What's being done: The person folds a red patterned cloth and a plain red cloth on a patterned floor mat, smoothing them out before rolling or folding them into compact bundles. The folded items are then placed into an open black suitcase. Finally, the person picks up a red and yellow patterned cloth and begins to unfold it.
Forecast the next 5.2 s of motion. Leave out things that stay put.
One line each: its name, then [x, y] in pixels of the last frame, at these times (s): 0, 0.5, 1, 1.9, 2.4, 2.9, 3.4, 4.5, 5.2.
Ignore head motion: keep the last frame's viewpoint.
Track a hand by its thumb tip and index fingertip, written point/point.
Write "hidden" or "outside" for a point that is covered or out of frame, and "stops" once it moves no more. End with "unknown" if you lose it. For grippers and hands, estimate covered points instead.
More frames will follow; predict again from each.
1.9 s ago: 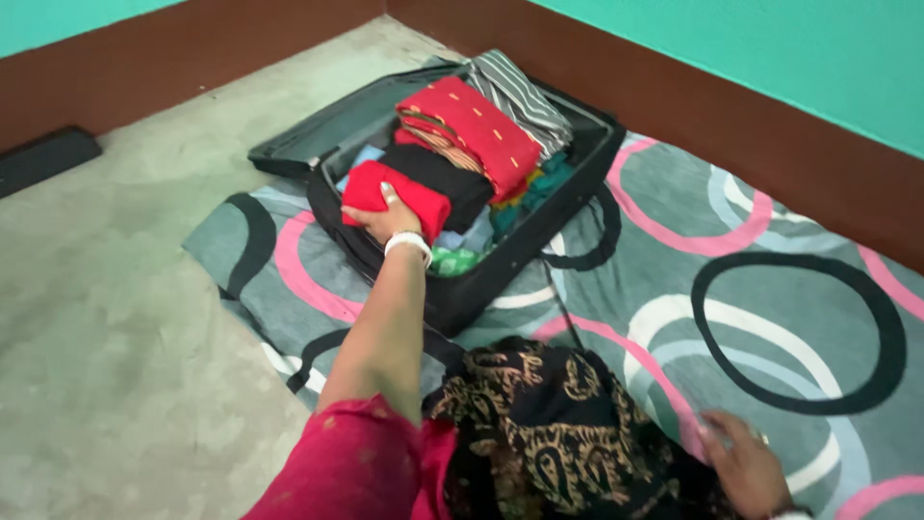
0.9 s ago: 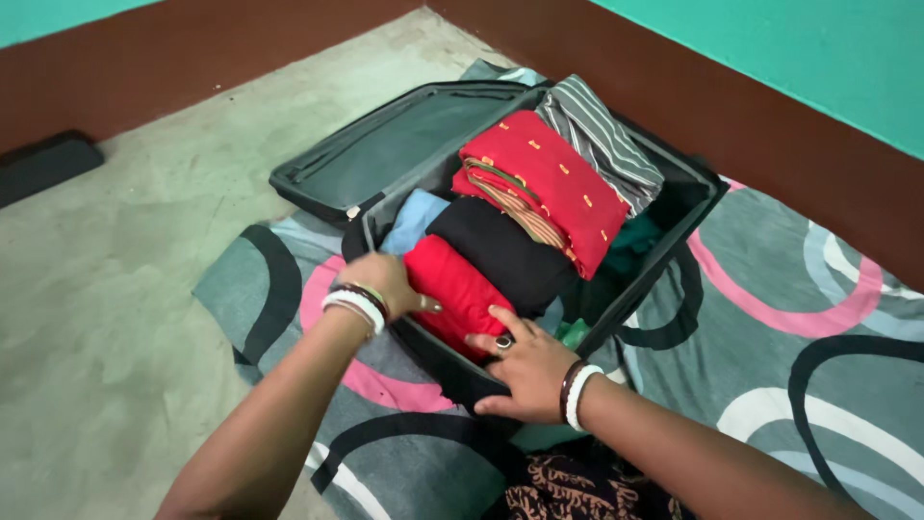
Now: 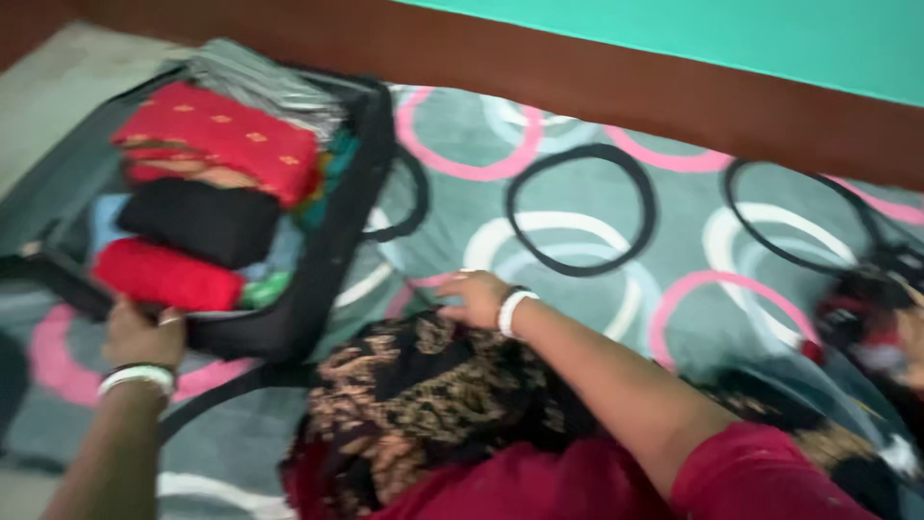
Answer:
red and yellow camouflage shirt: hidden [791, 340] [775, 394] [588, 194] [503, 267] [555, 263] [537, 258] [620, 249] [574, 242]
left hand: [177, 309]/[135, 298] [479, 267]/[467, 248] [531, 374]/[528, 370] [528, 263]/[532, 278] [553, 291]/[540, 283] [497, 264]/[483, 255] [569, 314]/[564, 291] [506, 206]/[512, 187] [400, 32]/[422, 26]
right hand: [449, 317]/[441, 297] [838, 406]/[848, 396] [869, 486]/[882, 479] [641, 286]/[638, 264] [577, 335]/[567, 307] [663, 280]/[649, 272] [600, 292]/[605, 268] [841, 207]/[831, 200] [757, 253]/[770, 229]

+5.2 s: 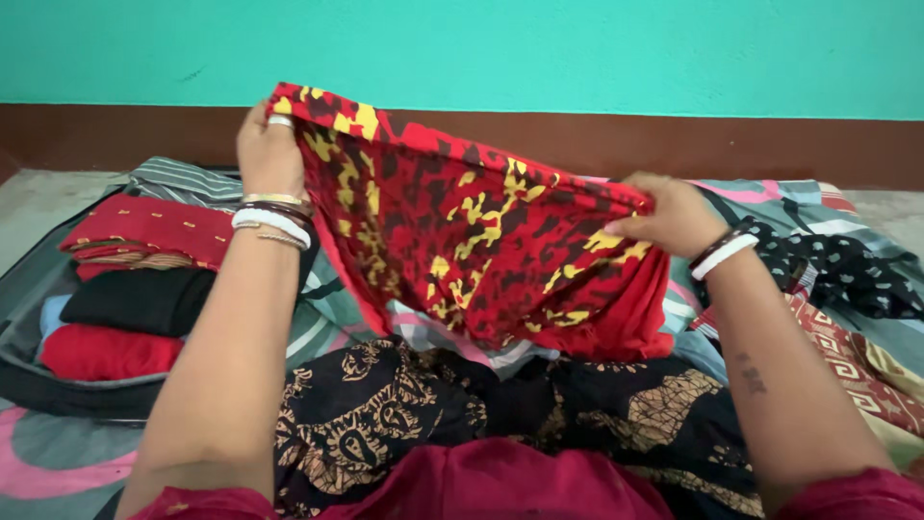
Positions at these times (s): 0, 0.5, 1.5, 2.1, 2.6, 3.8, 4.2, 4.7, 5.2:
red and yellow camouflage shirt: [476, 246] [462, 272] [544, 221] [511, 271] [508, 219] [501, 263] [500, 263] [507, 258] [501, 250]
left hand: [284, 98]/[301, 92] [307, 145]/[309, 149] [367, 185]/[409, 183] [372, 193]/[382, 169] [341, 167]/[330, 136] [318, 203]/[325, 179] [287, 209]/[280, 198] [410, 159]/[408, 162] [503, 164]/[505, 141]
right hand: [614, 226]/[620, 205] [607, 263]/[611, 258] [781, 175]/[713, 148] [670, 194]/[662, 179] [697, 167]/[697, 146] [687, 235]/[678, 208] [719, 229]/[723, 214] [611, 172]/[622, 175] [528, 153]/[522, 132]

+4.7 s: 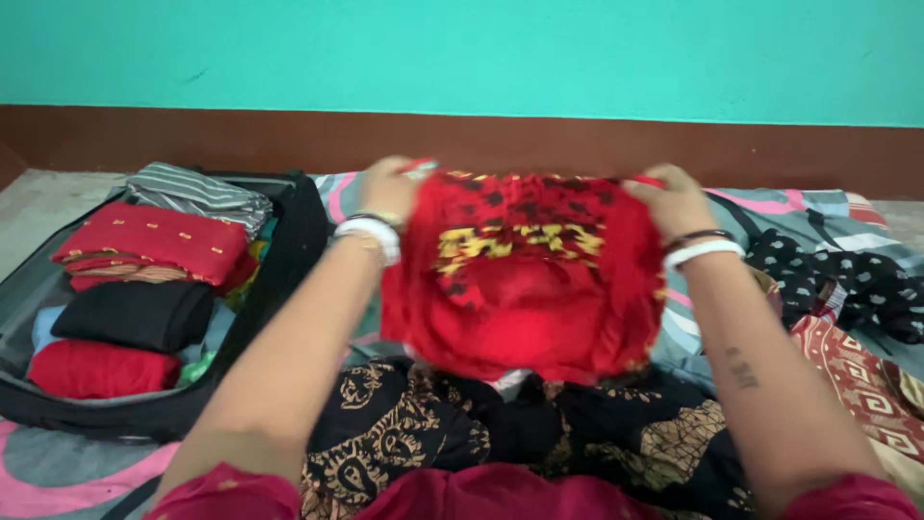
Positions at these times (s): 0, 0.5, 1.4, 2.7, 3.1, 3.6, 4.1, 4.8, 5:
red and yellow camouflage shirt: [523, 267] [520, 262] [539, 231] [525, 125] [507, 268] [511, 287] stops
left hand: [427, 168]/[424, 170] [523, 176]/[525, 153] [433, 128]/[431, 110] [449, 95]/[445, 79] [448, 323]/[455, 312] [449, 360]/[458, 356] [378, 286]/[375, 298] [446, 301]/[433, 307] [417, 280]/[416, 281]
right hand: [630, 183]/[641, 185] [549, 166]/[543, 144] [625, 134]/[628, 125] [639, 105]/[632, 93] [591, 325]/[586, 315] [584, 366]/[579, 366] [511, 364]/[509, 355] [504, 377]/[500, 369] [507, 381]/[501, 369]

